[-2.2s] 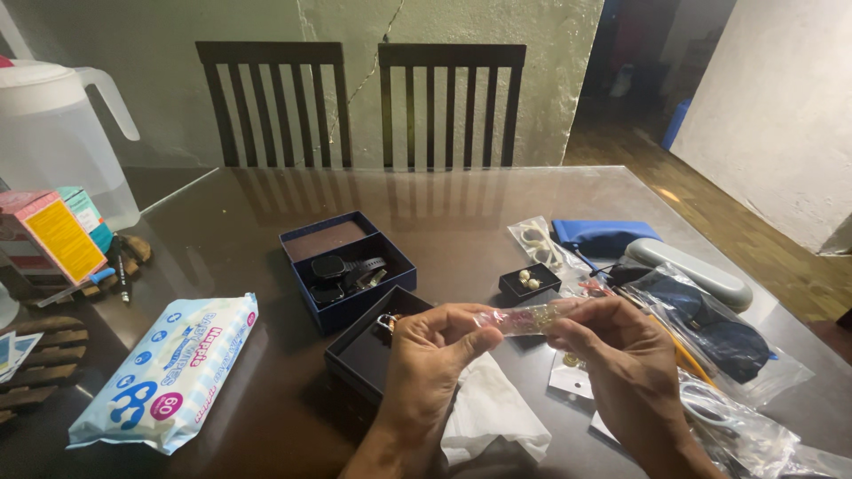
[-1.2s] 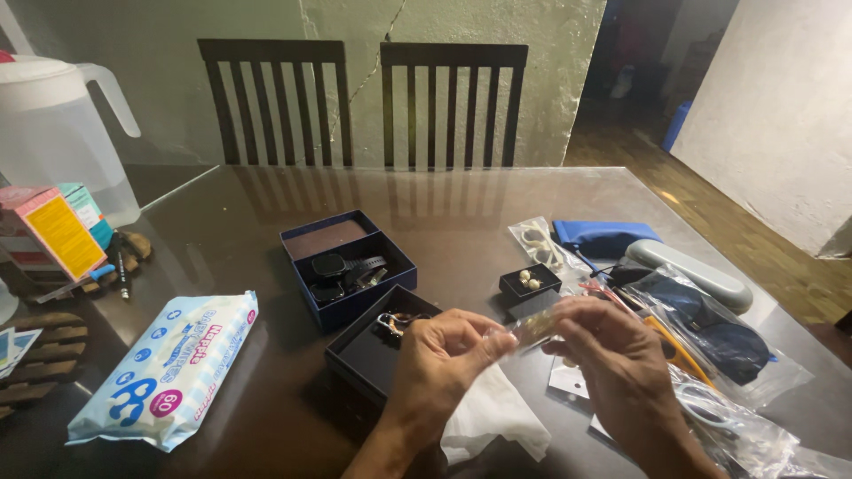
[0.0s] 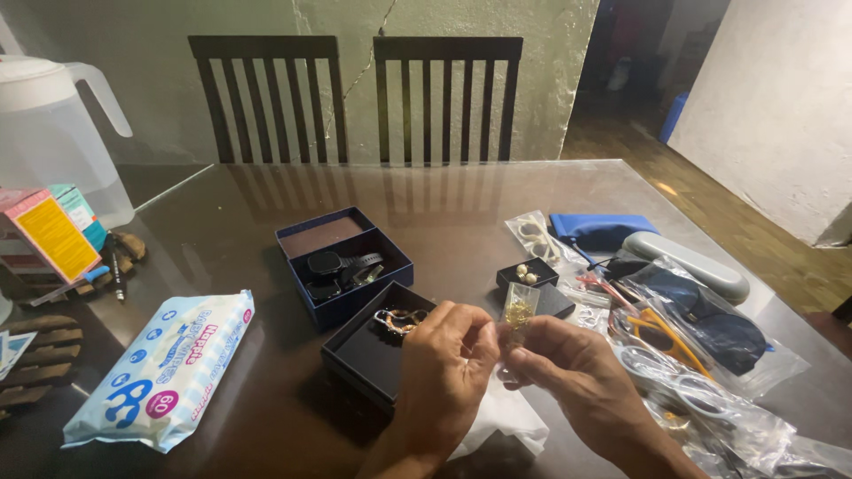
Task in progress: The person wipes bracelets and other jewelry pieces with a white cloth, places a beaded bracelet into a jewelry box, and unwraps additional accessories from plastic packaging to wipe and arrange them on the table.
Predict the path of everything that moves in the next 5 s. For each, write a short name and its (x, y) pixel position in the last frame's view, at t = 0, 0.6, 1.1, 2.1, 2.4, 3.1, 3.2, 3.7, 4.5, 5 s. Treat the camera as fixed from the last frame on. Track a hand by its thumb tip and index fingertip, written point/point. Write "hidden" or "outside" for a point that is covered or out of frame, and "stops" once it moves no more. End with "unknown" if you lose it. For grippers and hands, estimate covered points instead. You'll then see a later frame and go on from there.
small clear plastic bag: (518, 319) (515, 309) (519, 324) (496, 335) (533, 334) (547, 357) (544, 360) (522, 363) (505, 368) (511, 368)
bunched gold chain: (518, 317) (515, 309) (523, 316) (506, 364) (517, 371) (546, 390) (543, 395) (516, 401) (489, 408) (497, 412)
left hand: (494, 328)/(492, 329) (503, 324)/(499, 320) (481, 306)/(479, 305) (475, 292)/(475, 284) (516, 317)/(514, 310) (530, 350)/(527, 298) (524, 345)/(523, 314) (523, 339)/(526, 330) (504, 337)/(508, 317) (502, 358)/(523, 339)
right hand: (520, 355)/(502, 344) (519, 356)/(503, 345) (522, 345)/(500, 315) (527, 350)/(504, 326) (541, 353)/(531, 321) (580, 314)/(567, 323) (579, 315)/(569, 321) (568, 318)/(558, 330) (539, 346)/(539, 332) (542, 338)/(541, 332)

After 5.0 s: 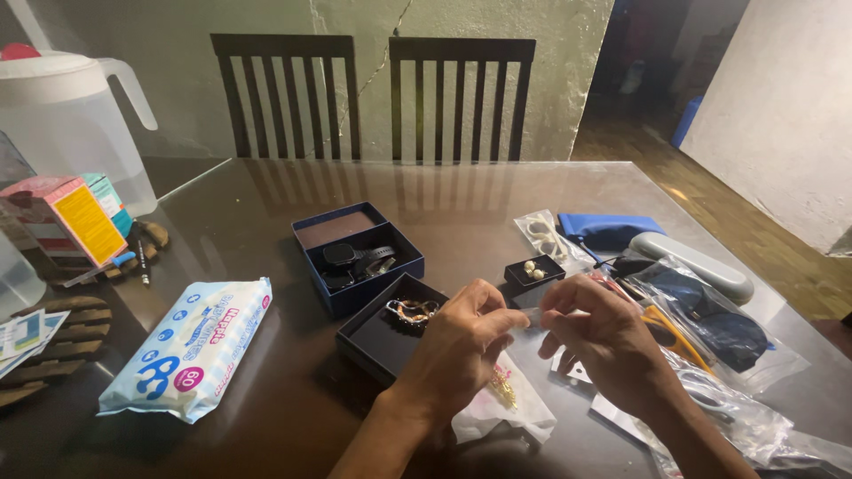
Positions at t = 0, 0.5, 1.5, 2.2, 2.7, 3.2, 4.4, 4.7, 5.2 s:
small clear plastic bag: (515, 349) (514, 350) (537, 300) (532, 299) (537, 302) (538, 304) (474, 274) (458, 266) (476, 282)
gold link bracelet: hidden hidden hidden hidden hidden hidden (466, 301) (449, 296) (467, 306)
bunched gold chain: (502, 389) (504, 391) (513, 330) (508, 317) (515, 325) (521, 326) (611, 242) (571, 329) (505, 471)
left hand: (507, 339)/(527, 321) (505, 333)/(518, 330) (498, 302)/(508, 293) (509, 319)/(501, 270) (508, 320)/(504, 275) (513, 322)/(506, 310) (446, 283)/(442, 285) (426, 280)/(426, 279) (445, 287)/(443, 287)
right hand: (545, 322)/(545, 318) (560, 333)/(539, 327) (572, 284)/(549, 294) (548, 315)/(523, 295) (542, 321)/(523, 305) (540, 328)/(525, 308) (621, 256)/(609, 253) (572, 361)/(553, 347) (557, 357)/(545, 334)

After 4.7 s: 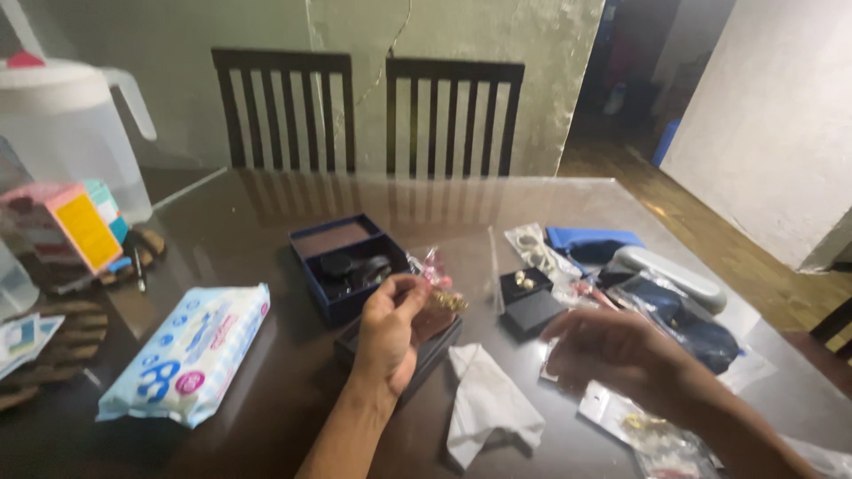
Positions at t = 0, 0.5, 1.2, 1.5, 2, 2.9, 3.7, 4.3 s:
small clear plastic bag: (455, 273) (469, 291) (482, 297) (488, 288) (476, 267) (460, 278) (492, 275) (506, 283)
gold link bracelet: (446, 301) (463, 310) (476, 322) (477, 320) (467, 301) (453, 310) (474, 304) (490, 316)
bunched gold chain: (564, 333) (506, 472) stops
left hand: (424, 286)/(424, 285) (442, 293)/(440, 293) (465, 301)/(464, 297) (465, 299)/(460, 293) (449, 280)/(451, 275) (442, 283)/(436, 284) (468, 302)/(474, 288) (479, 303)/(477, 303)
right hand: (563, 363)/(545, 350) (548, 360)/(537, 338) (523, 322)/(515, 299) (525, 329)/(543, 266) (527, 308)/(524, 285) (523, 303)/(509, 291) (524, 314)/(501, 310) (509, 318)/(492, 304)

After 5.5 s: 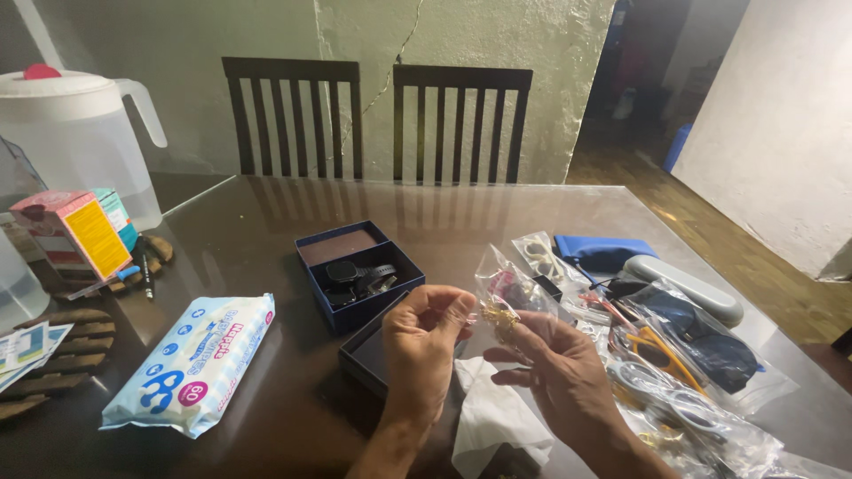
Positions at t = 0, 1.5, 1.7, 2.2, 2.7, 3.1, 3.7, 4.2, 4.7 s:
small clear plastic bag: (511, 293) (318, 456) stops
white wiping cloth: (498, 420) (498, 420) (498, 420) (507, 407) (502, 421) (488, 412) (513, 388) (514, 380) (509, 372)
gold link bracelet: (499, 317) (511, 476) (529, 449) (563, 381) (521, 360) (498, 319) (436, 289) (444, 294) (459, 298)
left hand: (472, 296)/(472, 302) (301, 435)/(296, 402) (415, 476)/(410, 431) (491, 458)/(491, 431) (515, 338)/(521, 348) (463, 293)/(505, 294) (395, 268)/(437, 251) (487, 352)/(451, 268) (480, 323)/(467, 287)
right hand: (523, 330)/(502, 317) (521, 461)/(508, 447) (540, 431)/(527, 417) (584, 333)/(561, 328) (535, 323)/(523, 314) (509, 433)/(501, 404) (531, 376)/(528, 373) (540, 349)/(533, 352) (539, 347)/(534, 345)

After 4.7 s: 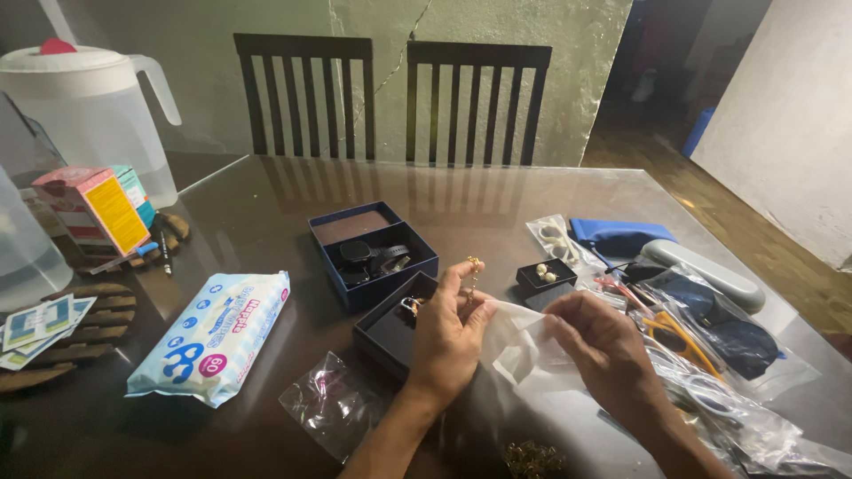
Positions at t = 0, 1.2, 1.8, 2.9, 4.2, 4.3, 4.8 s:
white wiping cloth: (523, 349) (570, 355) (527, 360) (540, 363) (539, 372) stops
gold link bracelet: (473, 275) (481, 280) (536, 294) (502, 297) stops
left hand: (494, 301)/(481, 265) (495, 317)/(490, 270) (509, 308)/(539, 292) (491, 295)/(508, 289) (486, 291)/(504, 280) (488, 293)/(504, 277) (500, 306)/(501, 265)
right hand: (553, 326)/(547, 324) (632, 303)/(600, 300) (525, 328)/(522, 315) (569, 326)/(549, 316) (549, 341)/(537, 327) (549, 340)/(537, 326) (542, 347)/(532, 331)

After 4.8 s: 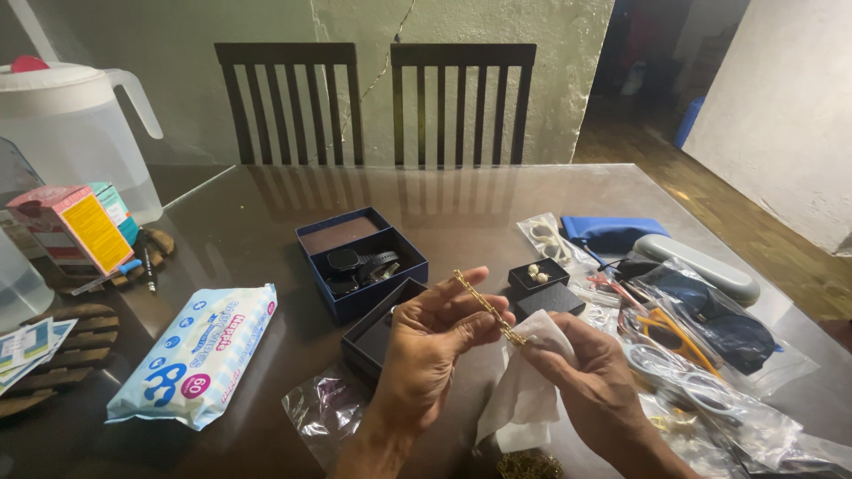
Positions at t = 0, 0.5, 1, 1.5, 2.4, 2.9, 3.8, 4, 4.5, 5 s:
white wiping cloth: (524, 383) (522, 378) (527, 382) (539, 371) (536, 369) (553, 356) (546, 366) (548, 373) (545, 378) (540, 319)
gold link bracelet: (487, 307) (498, 304) (507, 301) (503, 314) (525, 326) (500, 319) (515, 351) (515, 354) (510, 351) (501, 314)
left hand: (485, 315)/(486, 272) (515, 332)/(511, 287) (519, 341)/(519, 288) (510, 353)/(513, 287) (517, 346)/(517, 311) (494, 321)/(503, 325) (502, 336)/(521, 330) (507, 335)/(521, 337) (504, 332)/(516, 336) (487, 318)/(504, 310)
right hand: (531, 354)/(521, 338) (535, 345)/(522, 321) (538, 336)/(514, 330) (568, 309)/(537, 313) (566, 311)/(539, 311) (583, 306)/(558, 308) (545, 325)/(525, 332) (552, 317)/(525, 330) (554, 318)/(533, 322) (590, 304)/(562, 286)

